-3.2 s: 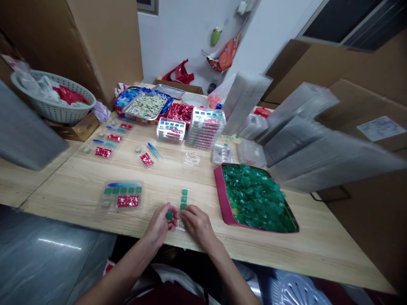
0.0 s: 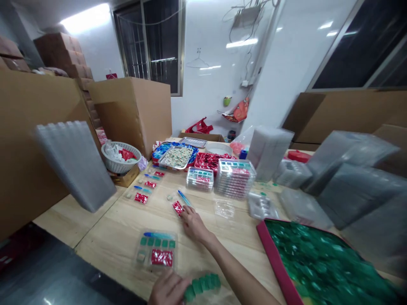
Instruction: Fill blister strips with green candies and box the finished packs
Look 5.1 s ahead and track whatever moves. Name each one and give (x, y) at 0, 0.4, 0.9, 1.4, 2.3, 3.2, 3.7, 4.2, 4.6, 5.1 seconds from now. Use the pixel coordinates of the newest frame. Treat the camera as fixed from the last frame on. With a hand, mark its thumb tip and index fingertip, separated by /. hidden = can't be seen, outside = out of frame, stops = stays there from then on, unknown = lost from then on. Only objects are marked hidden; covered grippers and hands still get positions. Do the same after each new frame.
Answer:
clear blister lid with green squares: (201, 286) (182, 219) (184, 206) (183, 207) (172, 216) (199, 170) stops
clear tray with blue pen and red packet: (179, 203) (179, 203) (179, 203) (179, 210) (171, 220) (196, 170) hidden hidden hidden hidden
closed blister pack with green squares: (156, 251) (156, 251) (156, 251) (156, 251) (172, 227) (199, 178) hidden hidden hidden hidden
clear tray with blue pen and red packet: (139, 195) (139, 195) (139, 195) (139, 195) (139, 195) (139, 195) (146, 206) (154, 220) (164, 234) (164, 234)
clear tray with blue pen and red packet: (148, 182) (148, 182) (148, 182) (148, 182) (148, 182) (148, 182) (148, 182) (159, 194) (173, 208) (173, 208)
clear blister lid strip: (225, 209) (225, 209) (225, 209) (225, 209) (225, 209) (225, 209) (225, 209) (225, 209) (224, 213) (208, 275)
left hand: (181, 293)/(191, 280) (168, 212)/(170, 207) (175, 196)/(173, 199) (169, 199)/(168, 196) (155, 213)/(156, 209) (183, 166)/(182, 166) unknown
right hand: (187, 222)/(178, 214) (205, 221)/(198, 224) (196, 210)/(198, 213) (192, 211)/(195, 209) (187, 221)/(187, 217) (208, 174)/(213, 172) (228, 245)/(229, 230) (324, 273)/(311, 263) (336, 290)/(316, 279) (270, 275)/(266, 266)

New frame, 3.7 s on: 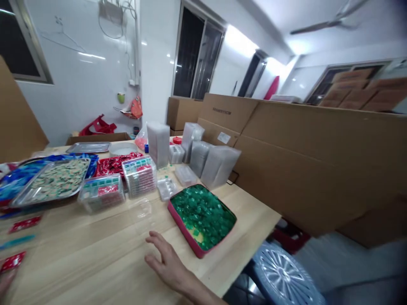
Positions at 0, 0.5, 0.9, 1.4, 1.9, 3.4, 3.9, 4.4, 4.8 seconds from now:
clear tray with blue pen and red packet: (22, 222) (46, 255) (60, 276) stops
clear blister lid strip: (144, 208) (144, 208) (143, 215) (142, 298) hidden (142, 279) stops
green square candy: hidden hidden hidden (171, 254) (157, 284) (140, 249) (138, 251) stops
right hand: (146, 259)/(145, 239) (200, 215)/(195, 213) (206, 221)/(199, 222) (177, 259)/(174, 251) (158, 302)/(161, 288) (143, 253)/(145, 250) (144, 251)/(139, 254) (199, 209)/(192, 207) (189, 218)/(184, 218)

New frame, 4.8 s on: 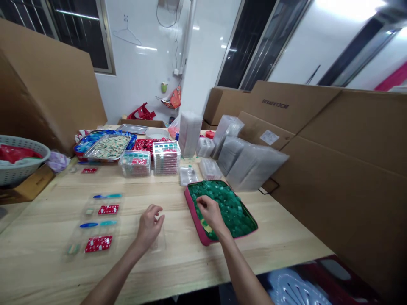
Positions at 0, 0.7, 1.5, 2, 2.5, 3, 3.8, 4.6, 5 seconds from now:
green square candy: hidden (197, 213) (150, 220) (148, 220) (150, 221) (149, 222) (149, 222) (146, 220) (146, 220)
green square candy: hidden hidden hidden hidden hidden hidden hidden (187, 215) (155, 232)
left hand: (160, 216)/(162, 213) (155, 224)/(156, 225) (141, 236)/(146, 233) (141, 237)/(146, 235) (141, 238)/(146, 235) (143, 240)/(148, 232) (145, 238)/(151, 231) (147, 228)/(151, 224) (157, 227)/(157, 227)
right hand: (201, 204)/(197, 203) (196, 219)/(195, 213) (152, 222)/(150, 223) (152, 218)/(150, 223) (151, 219)/(151, 224) (152, 221)/(149, 224) (152, 224)/(149, 226) (189, 218)/(190, 216) (155, 232)/(156, 228)

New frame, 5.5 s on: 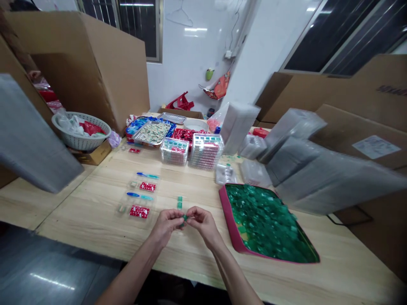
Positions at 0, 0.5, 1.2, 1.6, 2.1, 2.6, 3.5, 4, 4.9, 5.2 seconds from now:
green square candy: (186, 218) (184, 219) (180, 211) (180, 210) (180, 210) (179, 212) hidden hidden hidden hidden
left hand: (186, 220)/(186, 216) (186, 222)/(183, 219) (180, 214)/(179, 211) (180, 210)/(180, 209) (179, 211)/(179, 212) (177, 212)/(179, 211) (174, 196)/(179, 207) (180, 212)/(177, 210) (182, 216)/(178, 213) (183, 217)/(179, 213)
right hand: (185, 221)/(188, 217) (185, 221)/(188, 218) (184, 214)/(181, 213) (185, 211)/(182, 211) (183, 213)/(179, 212) (182, 211)/(182, 212) (180, 219)/(172, 216) (181, 217)/(178, 214) (183, 218)/(184, 214) (183, 218)/(185, 216)

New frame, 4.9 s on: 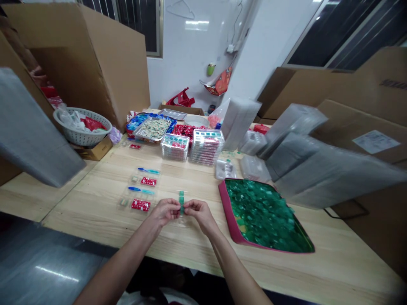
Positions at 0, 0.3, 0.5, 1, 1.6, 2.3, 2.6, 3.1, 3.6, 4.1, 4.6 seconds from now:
clear blister lid strip: (181, 208) (181, 208) (181, 208) (181, 208) (181, 208) (181, 208) (181, 208) (178, 222) (175, 230) (165, 205) (149, 173)
green square candy: (181, 193) (181, 193) (181, 193) (181, 193) (181, 193) (181, 193) (181, 193) (181, 208) (180, 219) (175, 201) (159, 173)
green square candy: (181, 199) (181, 199) (181, 199) (181, 199) (181, 199) (181, 199) (181, 199) (179, 215) (177, 226) (169, 203) (153, 172)
green square candy: hidden hidden hidden (180, 205) (180, 205) (180, 205) (180, 205) (178, 222) (174, 232) (165, 204) (149, 172)
green square candy: (182, 209) (182, 210) (182, 210) (181, 212) (181, 212) (181, 212) (181, 212) (176, 231) (171, 240) (158, 207) (144, 171)
green square candy: hidden hidden hidden hidden (241, 216) (181, 218) (181, 219) (171, 216) (160, 213) (149, 209) (138, 169)
left hand: (183, 208)/(179, 206) (183, 209)/(180, 206) (183, 210)/(182, 207) (181, 214)/(183, 214) (181, 205)/(181, 204) (178, 217)/(182, 220) (178, 221)/(183, 220) (173, 247)/(173, 240) (165, 245)/(166, 247) (146, 212)/(151, 204) (136, 166)/(135, 165)
right hand: (184, 211)/(184, 207) (184, 210)/(185, 208) (184, 211)/(184, 210) (197, 212)/(191, 209) (239, 216)/(235, 210) (186, 219)/(182, 220) (188, 215)/(184, 216) (193, 212)/(189, 218) unknown

